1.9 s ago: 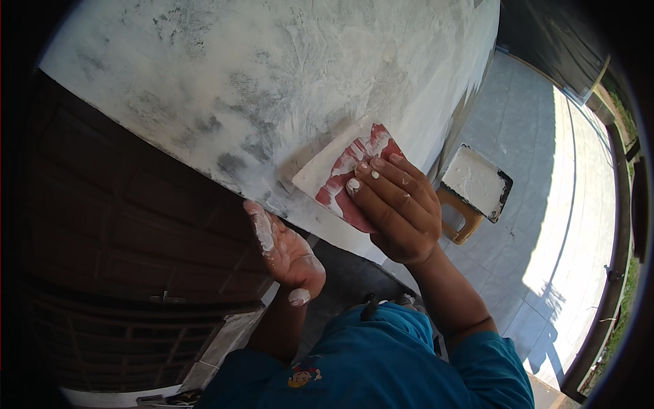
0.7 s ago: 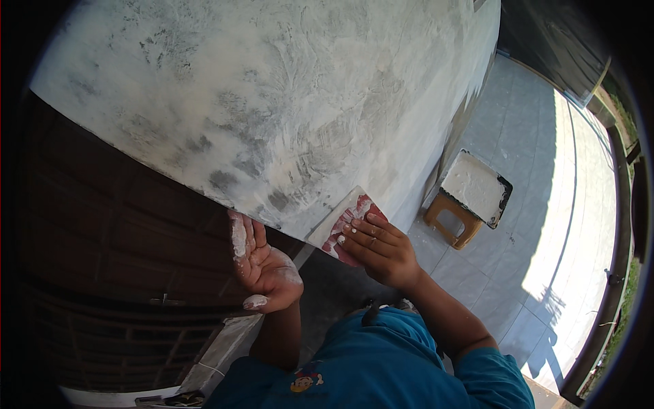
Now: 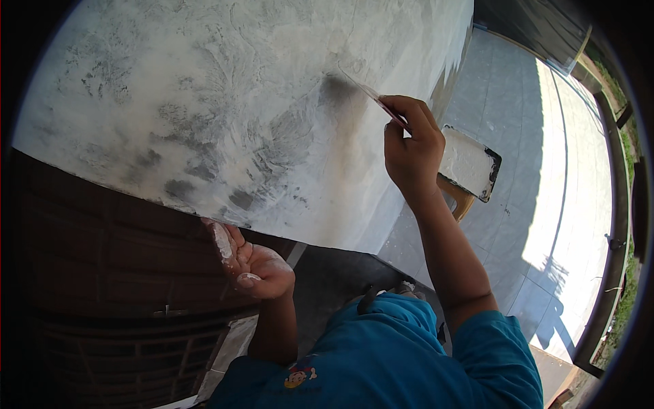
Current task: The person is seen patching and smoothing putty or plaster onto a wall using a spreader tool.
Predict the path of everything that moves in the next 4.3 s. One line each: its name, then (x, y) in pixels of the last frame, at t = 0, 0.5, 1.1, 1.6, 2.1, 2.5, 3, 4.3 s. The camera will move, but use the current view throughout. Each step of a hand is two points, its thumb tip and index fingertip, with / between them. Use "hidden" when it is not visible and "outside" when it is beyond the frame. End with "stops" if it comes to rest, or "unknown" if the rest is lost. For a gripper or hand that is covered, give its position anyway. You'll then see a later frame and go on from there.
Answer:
red plastic putty spreader: (382, 105) (377, 165) (350, 125) (367, 118) (341, 136) (352, 127) (340, 171) (451, 245)
left hand: (240, 277)/(211, 244) (243, 272)/(213, 241) (251, 273)/(220, 249) (245, 273)/(215, 244) (251, 274)/(219, 246) (248, 270)/(217, 246) (253, 267)/(221, 242) (366, 269)/(352, 243)
right hand: (388, 130)/(383, 106) (390, 185)/(384, 165) (352, 155)/(359, 121) (368, 161)/(371, 131) (347, 174)/(348, 139) (353, 170)/(356, 140) (341, 203)/(341, 176) (461, 253)/(462, 244)

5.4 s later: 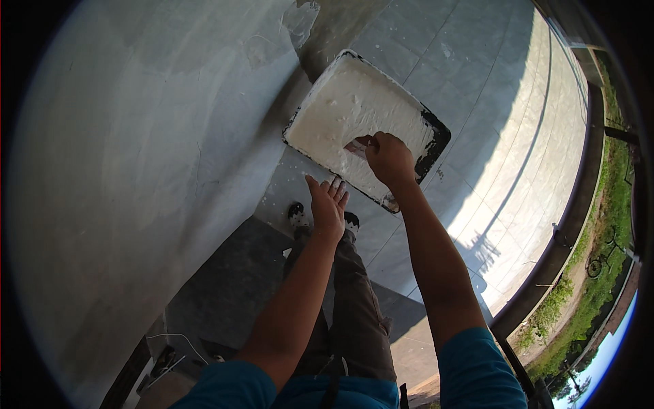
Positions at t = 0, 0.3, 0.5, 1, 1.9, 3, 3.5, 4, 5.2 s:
red plastic putty spreader: (360, 147) (360, 147) (371, 140) (374, 160) (367, 172) (387, 136) (378, 159) (358, 172) (353, 180)
right hand: (372, 148)/(373, 146) (368, 159)/(362, 156) (377, 156)/(372, 151) (391, 170)/(382, 162) (377, 186)/(369, 175) (398, 134)/(397, 128) (390, 173)/(385, 164) (372, 178)/(369, 170) (366, 189)/(359, 179)

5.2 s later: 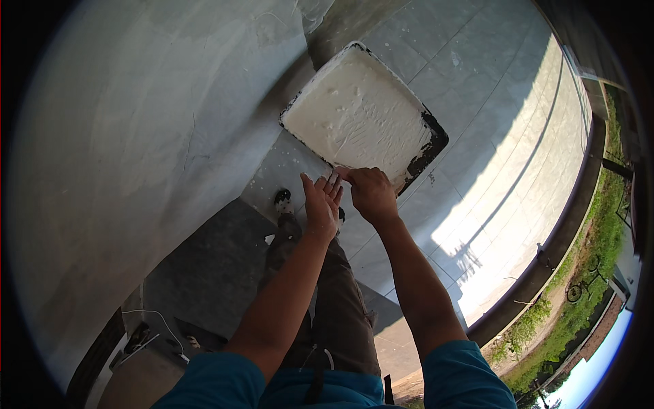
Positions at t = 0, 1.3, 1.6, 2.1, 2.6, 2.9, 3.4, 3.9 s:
red plastic putty spreader: (345, 172) (369, 151) (378, 153) (393, 152) (395, 158) (393, 157) (306, 161) (225, 148)
left hand: (299, 175)/(331, 170) (299, 175)/(330, 171) (299, 175)/(331, 171) (298, 176)/(330, 172) (300, 177)/(331, 172) (297, 178)/(329, 171) (211, 209)/(235, 191) (177, 237)/(183, 225)
right hand: (358, 181)/(351, 171) (383, 155)/(381, 143) (389, 159)/(390, 150) (405, 164)/(405, 154) (405, 171)/(406, 162) (404, 169)/(406, 161) (317, 176)/(313, 164) (229, 173)/(232, 158)

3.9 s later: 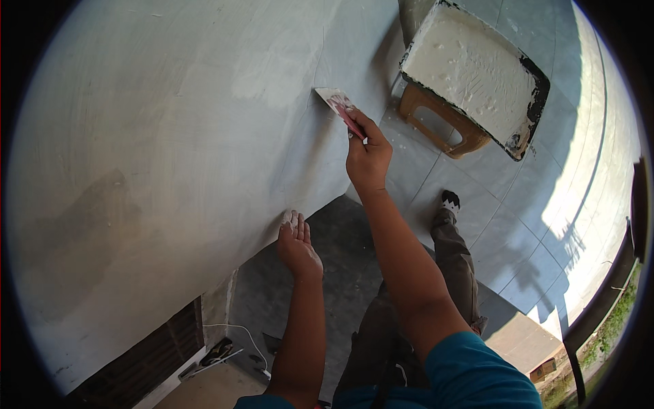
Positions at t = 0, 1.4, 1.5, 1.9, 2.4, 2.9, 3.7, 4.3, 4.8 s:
red plastic putty spreader: (340, 107) (336, 97) (297, 156) (320, 83) (323, 86) (333, 44) (291, 146) (305, 177) (297, 180)
left hand: (281, 224)/(288, 212) (272, 229)/(256, 192) (268, 231)/(252, 194) (268, 230)/(254, 193) (267, 230)/(255, 193) (265, 232)/(255, 195) (263, 239)/(252, 201) unknown
right hand: (348, 136)/(349, 118) (339, 123)/(339, 105) (309, 180)/(308, 158) (323, 123)/(328, 93) (333, 122)/(333, 99) (349, 85)/(345, 60) (293, 178)/(297, 151) (324, 183)/(321, 166) (320, 190)/(315, 166)

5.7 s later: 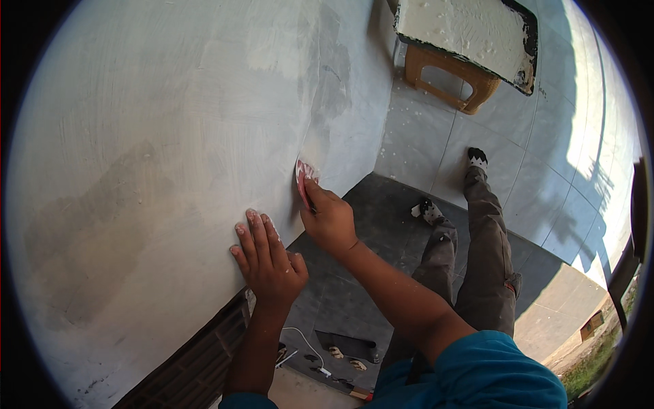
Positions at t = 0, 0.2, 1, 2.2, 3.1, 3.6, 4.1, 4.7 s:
red plastic putty spreader: (306, 180) (346, 176) (314, 205) (305, 213) (311, 224) (344, 171) (340, 149) (312, 171)
right hand: (316, 203)/(313, 178) (342, 200)/(341, 178) (340, 210)/(332, 186) (316, 233)/(314, 210) (324, 235)/(321, 213) (345, 193)/(342, 171) (338, 177)/(339, 153) (322, 183)/(320, 167)

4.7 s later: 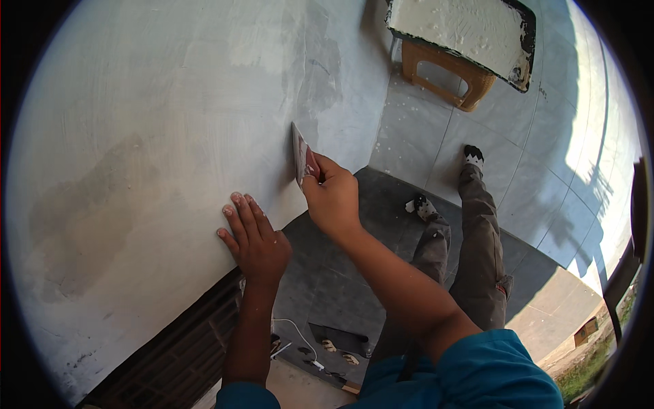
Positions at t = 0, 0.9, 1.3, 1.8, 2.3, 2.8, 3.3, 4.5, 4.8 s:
red plastic putty spreader: (304, 158) (286, 179) (342, 65) (343, 64) (304, 88) (308, 148) (339, 105) (359, 63) (315, 191)
right hand: (312, 171)/(311, 156) (311, 190)/(306, 165) (344, 76)/(345, 79) (341, 91)/(339, 78) (313, 117)/(311, 100) (331, 158)/(322, 134) (347, 126)/(335, 111) (370, 84)/(365, 60) (333, 201)/(322, 182)

